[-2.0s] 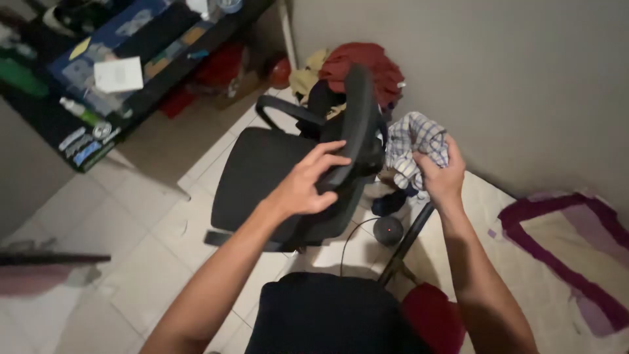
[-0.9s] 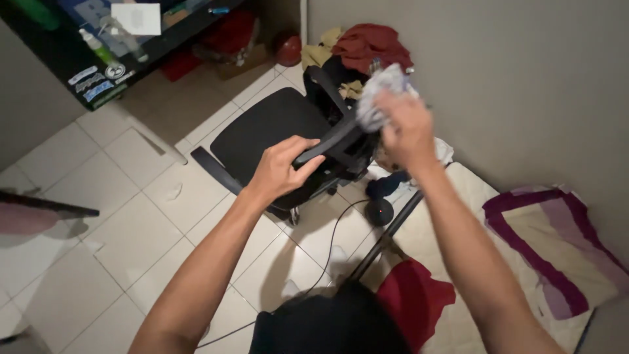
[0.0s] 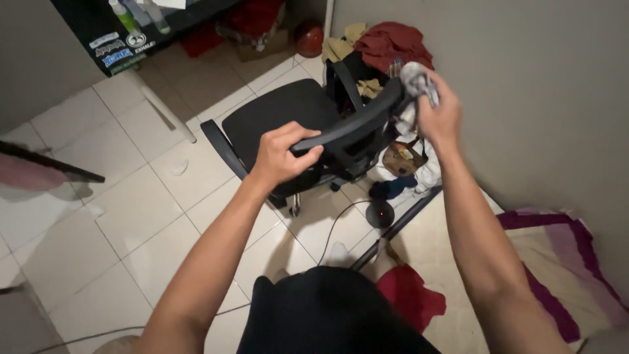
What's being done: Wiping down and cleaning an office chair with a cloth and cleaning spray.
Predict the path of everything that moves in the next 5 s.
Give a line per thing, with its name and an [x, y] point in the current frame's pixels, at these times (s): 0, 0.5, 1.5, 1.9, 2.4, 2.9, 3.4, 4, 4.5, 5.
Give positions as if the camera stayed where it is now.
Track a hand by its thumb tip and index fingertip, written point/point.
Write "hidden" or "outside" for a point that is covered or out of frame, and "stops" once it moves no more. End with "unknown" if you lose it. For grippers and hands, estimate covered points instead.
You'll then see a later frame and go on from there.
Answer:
black office chair: [305, 133] [305, 127] [317, 122] [315, 115] [318, 115] [319, 118] [325, 124] [324, 129] [325, 131] [335, 125]
white checkered cloth: [417, 90] [386, 170] [387, 155] [394, 122] [391, 128] [393, 140] [399, 161] [397, 148] [404, 156] [374, 172]
left hand: [318, 148]/[315, 134] [320, 144]/[318, 131] [359, 137]/[375, 98] [356, 135]/[369, 101] [346, 127]/[351, 105] [350, 128]/[356, 108] [355, 135]/[365, 114] [356, 136]/[364, 116] [370, 137]/[384, 102] [361, 136]/[378, 103]
right hand: [426, 98]/[425, 72] [396, 187]/[389, 170] [390, 175]/[387, 148] [394, 154]/[391, 127] [394, 157]/[395, 127] [394, 172]/[387, 145] [401, 186]/[390, 164] [394, 171]/[390, 142] [407, 177]/[411, 149] [376, 196]/[374, 167]

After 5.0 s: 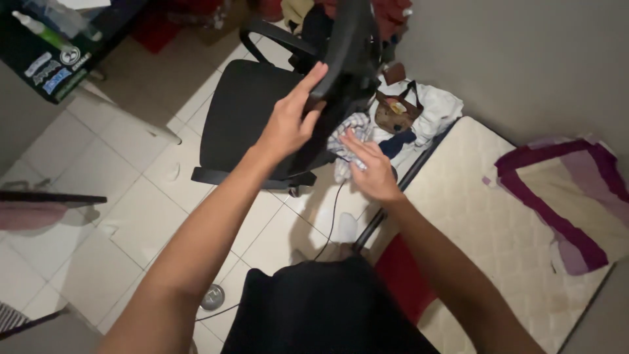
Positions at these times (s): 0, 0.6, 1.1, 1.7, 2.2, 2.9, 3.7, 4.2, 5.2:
black office chair: [290, 103] [290, 112] [295, 113] [299, 113] [300, 114] [303, 110] [299, 107] [277, 101] [253, 115]
white checkered cloth: [348, 141] [364, 124] [372, 130] [385, 101] [358, 114] [384, 106] [358, 130] [344, 145] [349, 97]
left hand: [321, 107]/[326, 68] [335, 112]/[336, 68] [341, 108]/[344, 63] [335, 100]/[342, 70] [339, 93]/[347, 72] [351, 107]/[353, 70] [327, 122]/[330, 85] [286, 122]/[284, 98] [263, 169]/[259, 146]
right hand: [357, 163]/[347, 135] [365, 141]/[353, 119] [380, 140]/[367, 123] [389, 116]/[392, 83] [362, 132]/[352, 104] [378, 129]/[375, 102] [357, 139]/[351, 114] [361, 150]/[345, 129] [366, 123]/[345, 99]

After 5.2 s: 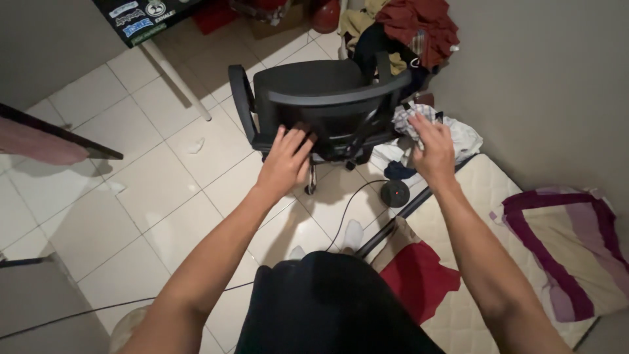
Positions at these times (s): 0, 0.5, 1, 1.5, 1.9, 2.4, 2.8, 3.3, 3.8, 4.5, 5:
black office chair: [316, 106] [316, 108] [315, 110] [314, 110] [310, 115] [298, 114] [295, 113] [295, 114] [297, 116] [301, 115] [306, 113]
white checkered cloth: [411, 119] [399, 122] [385, 104] [384, 107] [381, 126] [372, 70] [412, 92] [402, 77] [369, 110] [358, 129] [363, 134]
left hand: [307, 160]/[313, 136] [301, 152]/[302, 138] [324, 130]/[319, 90] [318, 125]/[313, 92] [314, 127]/[314, 97] [315, 125]/[316, 96] [313, 125]/[316, 96] [313, 126]/[316, 94] [316, 132]/[320, 94] [301, 133]/[320, 94] [297, 156]/[309, 115]
right hand: [417, 148]/[407, 120] [408, 134]/[401, 110] [384, 131]/[372, 102] [385, 131]/[377, 99] [380, 165]/[360, 141] [382, 120]/[354, 95] [422, 109]/[405, 90] [404, 111]/[385, 84] [361, 141]/[340, 126] [349, 158]/[336, 128] [375, 146]/[364, 113]

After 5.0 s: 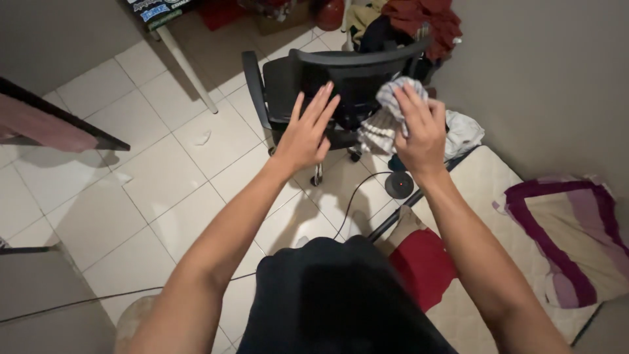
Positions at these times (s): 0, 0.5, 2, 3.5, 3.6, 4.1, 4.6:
black office chair: [332, 93] [331, 94] [310, 85] [398, 114] [396, 114] [397, 108] [397, 109]
white checkered cloth: [391, 113] [372, 158] [397, 97] [483, 146] [483, 140] [463, 157] [454, 166]
left hand: [322, 139]/[336, 95] [316, 166]/[330, 131] [322, 159]/[333, 130] [424, 176]/[436, 153] stops
right hand: [402, 125]/[394, 91] [387, 163]/[384, 136] [396, 128]/[381, 105] [477, 164]/[491, 136] [478, 150]/[492, 128] [450, 164]/[473, 140] [454, 172]/[474, 151]

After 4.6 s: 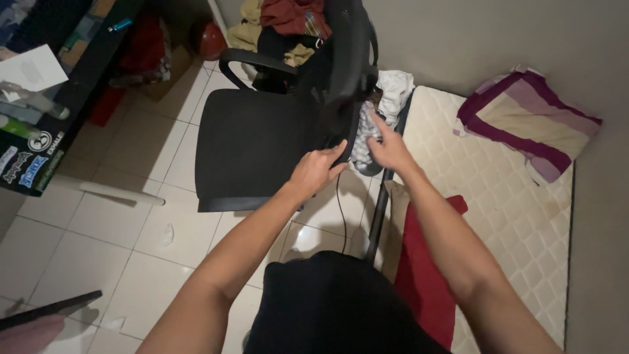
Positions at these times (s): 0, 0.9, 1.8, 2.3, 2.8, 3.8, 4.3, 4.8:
black office chair: [283, 128] [287, 127] [280, 128] [286, 119] [285, 123] [287, 120] [292, 112] [290, 110]
white checkered cloth: [366, 136] [417, 129] [396, 75] [371, 83] [371, 82] [353, 89] [344, 105] [346, 103]
left hand: [346, 167]/[346, 142] [384, 153]/[379, 140] [337, 122]/[330, 110] [345, 113]/[334, 113] [342, 101]/[332, 95] [339, 137]/[327, 133] [328, 152]/[314, 144] [338, 137]/[309, 129]
right hand: [369, 141]/[372, 112] [438, 117]/[421, 109] [400, 50]/[396, 40] [356, 63]/[347, 65] [352, 76]/[340, 80] [367, 103]/[345, 66] [369, 74]/[350, 72] [358, 95]/[343, 57]

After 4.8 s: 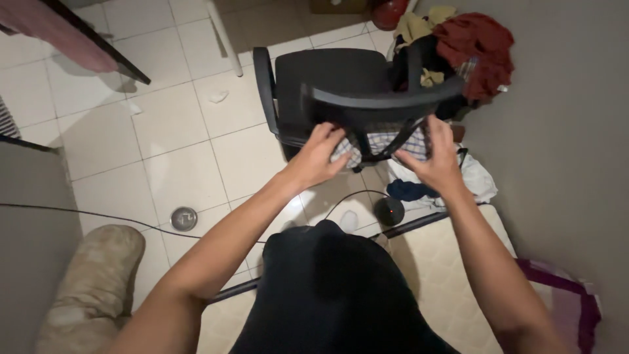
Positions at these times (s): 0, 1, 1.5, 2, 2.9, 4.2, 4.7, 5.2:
black office chair: [349, 100] [338, 102] [346, 103] [342, 103] [338, 102] [326, 81] [311, 78] [312, 81]
white checkered cloth: [381, 144] [374, 143] [375, 147] [360, 147] [366, 147] [406, 151] [389, 150] [388, 159]
left hand: [347, 152]/[340, 124] [345, 166]/[354, 144] [341, 171]/[355, 152] [329, 167]/[337, 144] [330, 174]/[338, 144] [310, 155]/[323, 127] [295, 146]/[310, 128] [292, 154]/[318, 133]
right hand: [397, 151]/[422, 118] [404, 157]/[402, 142] [406, 167]/[401, 152] [396, 167]/[395, 154] [422, 166]/[415, 151] [393, 149]/[406, 140] [390, 145]/[404, 139] [381, 155]/[409, 151]

